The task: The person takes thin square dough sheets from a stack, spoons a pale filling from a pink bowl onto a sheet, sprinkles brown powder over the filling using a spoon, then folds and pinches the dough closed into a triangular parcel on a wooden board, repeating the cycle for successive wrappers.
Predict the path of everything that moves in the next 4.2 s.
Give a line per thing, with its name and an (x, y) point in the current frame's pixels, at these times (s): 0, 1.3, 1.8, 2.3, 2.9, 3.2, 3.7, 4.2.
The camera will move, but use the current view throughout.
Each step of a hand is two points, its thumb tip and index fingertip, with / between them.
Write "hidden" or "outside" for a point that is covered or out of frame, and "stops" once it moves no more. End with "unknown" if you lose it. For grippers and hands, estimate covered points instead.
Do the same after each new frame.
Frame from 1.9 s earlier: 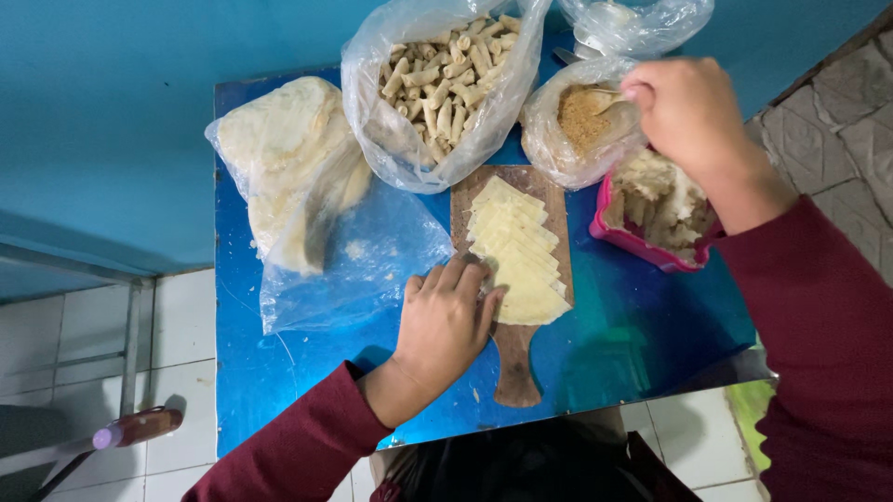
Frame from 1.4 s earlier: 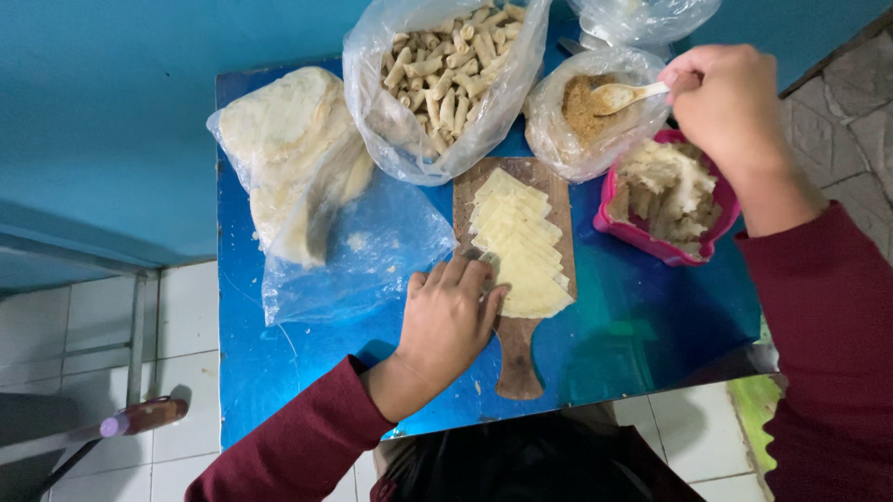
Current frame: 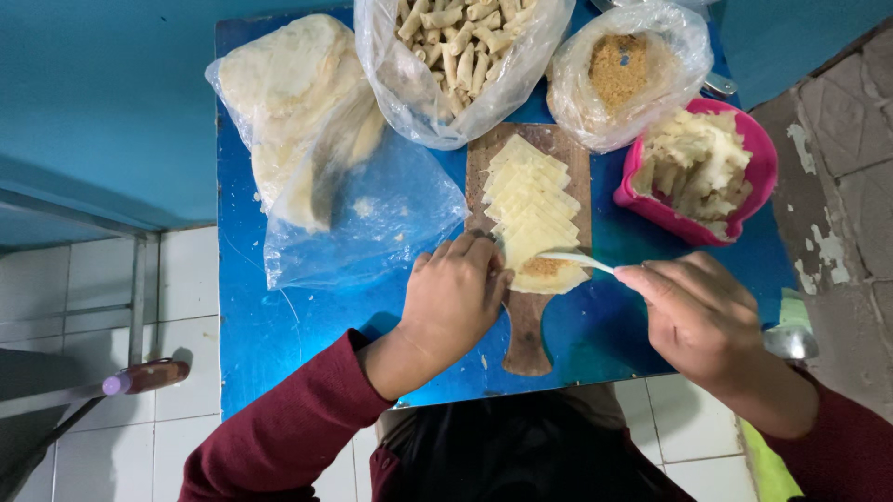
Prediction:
white plastic spoon: (582, 259) (669, 117) (649, 82) stops
thin yellow dough wrapper: (546, 271) (549, 266) (549, 270) (548, 275) (549, 290) (549, 293) (546, 289) (543, 284)
left hand: (508, 275)/(492, 266) (528, 267)/(521, 245) (529, 269)/(531, 246) (528, 281)/(541, 250) (519, 308)/(541, 287) (523, 311)/(540, 290) (535, 296)/(528, 287) (524, 296)/(526, 286)
right hand: (650, 274)/(627, 262) (720, 137)/(710, 126) (590, 260)/(595, 253) (566, 287)/(580, 273) (596, 297)/(563, 270) (577, 314)/(563, 285) (556, 303)/(562, 288) (558, 297)/(552, 283)

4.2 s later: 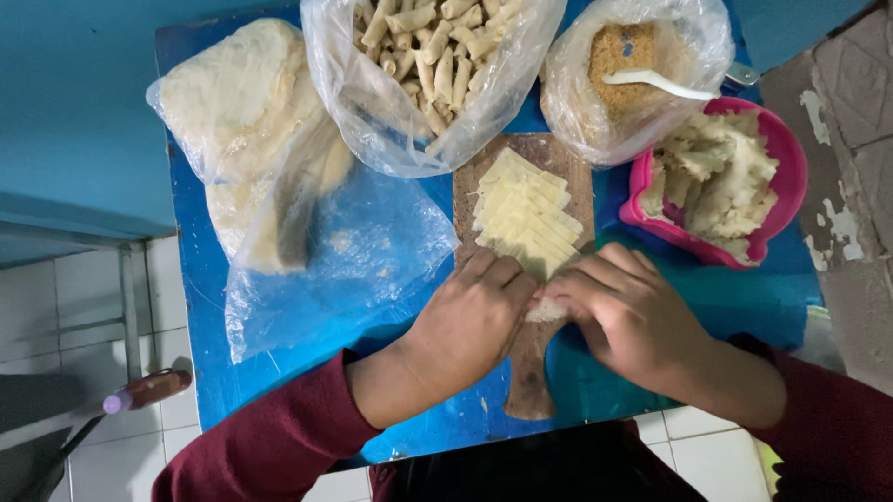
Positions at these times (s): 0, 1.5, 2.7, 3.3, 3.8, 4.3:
thin yellow dough wrapper: (543, 298) (539, 274) (536, 256) (543, 231) (542, 256) hidden
left hand: (524, 309)/(525, 299) (507, 292)/(532, 266) (506, 275)/(529, 244) (506, 256)/(504, 244) (537, 276)/(544, 242) (423, 143)/(456, 71)
right hand: (560, 311)/(553, 297) (558, 282)/(560, 273) (563, 268)/(543, 250) (567, 238)/(568, 212) (560, 249)/(550, 227) (583, 214)/(580, 192)

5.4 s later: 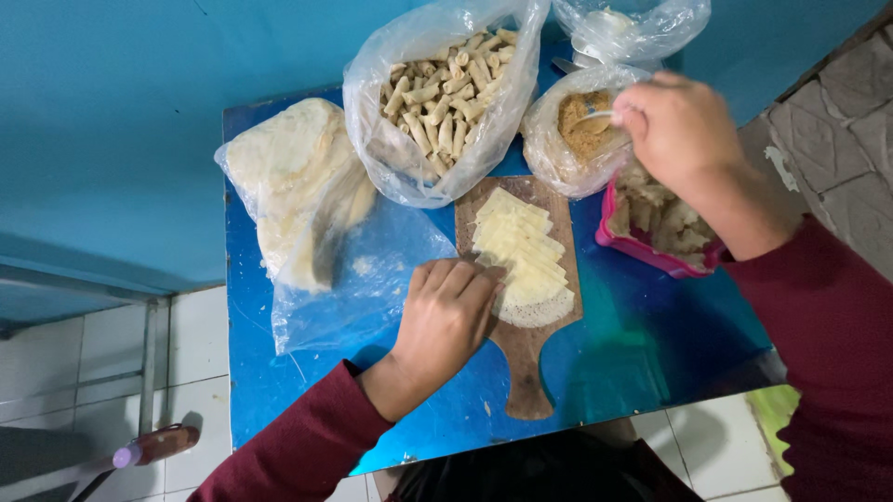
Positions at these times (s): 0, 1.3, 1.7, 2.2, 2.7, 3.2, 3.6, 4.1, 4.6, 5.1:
white plastic spoon: (606, 114) (570, 277) (571, 307) (593, 155) stops
thin yellow dough wrapper: (533, 294) (533, 294) (533, 294) (540, 299) (546, 299) (543, 309) (538, 300) (533, 296) stops
left hand: (498, 291)/(496, 279) (505, 310)/(487, 298) (502, 315)/(493, 303) (518, 314)/(509, 307) (532, 320)/(540, 294) (531, 339)/(536, 319) (541, 352)/(526, 315) (527, 315)/(522, 305) (523, 312)/(521, 304) (525, 306)/(523, 299)
right hand: (617, 110)/(618, 113) (612, 271)/(609, 263) (613, 340)/(598, 328) (586, 225)/(593, 212) (573, 315)/(581, 303) (567, 312)/(562, 303) (556, 324)/(555, 308) (562, 312)/(546, 302) (548, 324)/(543, 302) (549, 313)/(545, 300)

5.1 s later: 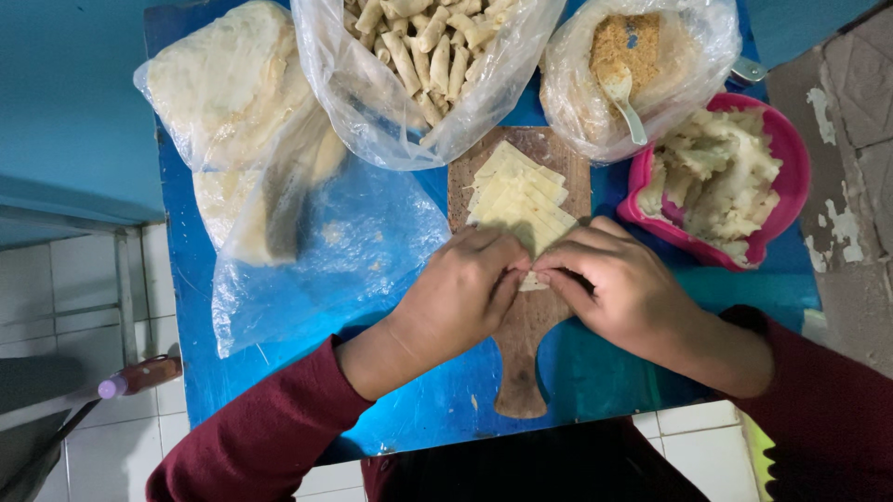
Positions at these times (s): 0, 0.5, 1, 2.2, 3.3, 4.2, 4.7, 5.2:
white plastic spoon: (624, 103) (624, 103) (624, 103) (624, 103) (633, 51) (664, 49) (680, 71) (578, 218)
thin yellow dough wrapper: (532, 279) (530, 279) (534, 263) (524, 220) hidden hidden hidden hidden
left hand: (520, 275)/(519, 267) (520, 284)/(522, 271) (507, 282)/(527, 258) (518, 260)/(509, 227) (527, 241)/(514, 216) (524, 239)/(508, 218) (509, 251)/(491, 236) (500, 253)/(488, 244)
right hand: (546, 282)/(543, 267) (556, 282)/(545, 267) (560, 265)/(544, 254) (545, 252)/(534, 221) (605, 123)/(630, 92) (676, 17)/(688, 44) (735, 49)/(736, 95) (621, 213)/(624, 204)

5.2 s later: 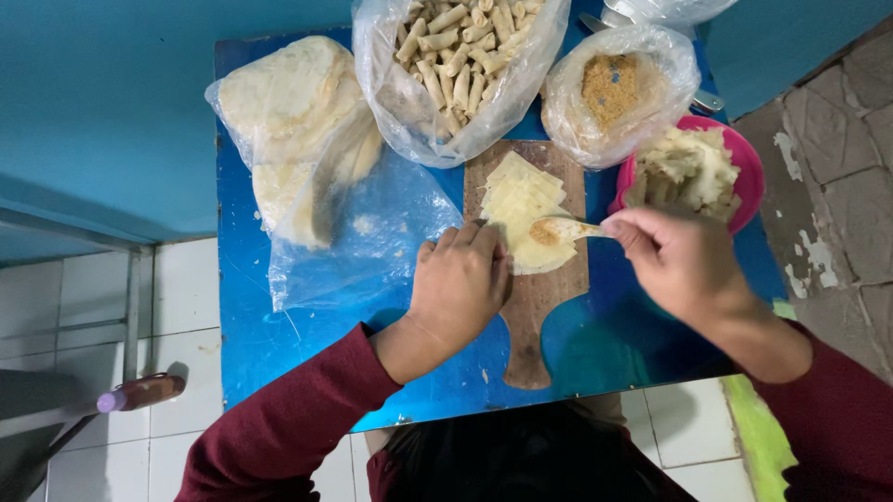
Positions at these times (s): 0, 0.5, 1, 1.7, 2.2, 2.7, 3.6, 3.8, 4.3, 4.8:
white plastic spoon: (575, 229) (578, 232) (641, 107) stops
thin yellow dough wrapper: (539, 248) (539, 248) (545, 249) (539, 260) (529, 269) (541, 261) (534, 265) (535, 259) (531, 253) (531, 241)
left hand: (504, 261)/(494, 254) (508, 258)/(498, 253) (533, 258)/(530, 255) (524, 273)/(523, 249) (520, 290)/(526, 266) (523, 264)/(519, 263) (519, 272)/(521, 256) (520, 263)/(522, 251) (520, 264)/(520, 249) (512, 264)/(521, 240)
right hand: (613, 226)/(615, 220) (593, 267)/(601, 242) (573, 228)/(585, 222) (551, 274)/(554, 256) (550, 283)/(543, 269) (548, 281)/(550, 256) (543, 270)/(544, 253) (543, 256)/(544, 246) (543, 260)/(543, 247) (537, 249)/(541, 238)

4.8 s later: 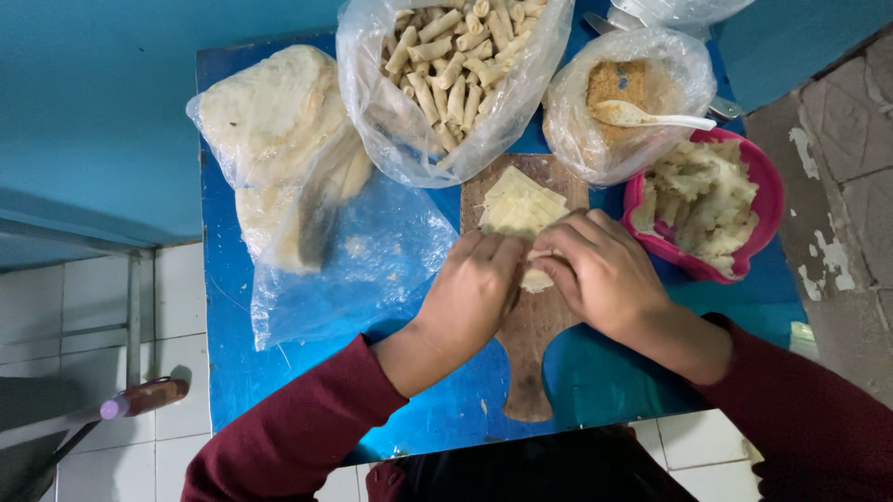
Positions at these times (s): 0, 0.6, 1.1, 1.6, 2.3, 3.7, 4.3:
white plastic spoon: (650, 119) (650, 119) (650, 119) (629, 105) (633, 89) (595, 201) (575, 235)
thin yellow dough wrapper: (533, 255) (522, 214) (539, 237) hidden hidden hidden hidden
left hand: (514, 276)/(523, 251) (513, 257)/(510, 222) (540, 252)/(549, 229) (509, 204)/(521, 177) (502, 229)/(493, 229) (500, 246)/(485, 239) (499, 254)/(481, 244)
right hand: (539, 260)/(543, 249) (553, 238)/(528, 213) (583, 209)/(574, 171) (635, 118)/(642, 81) (645, 54)/(635, 70) (643, 182)/(627, 177) (608, 229)/(601, 221)

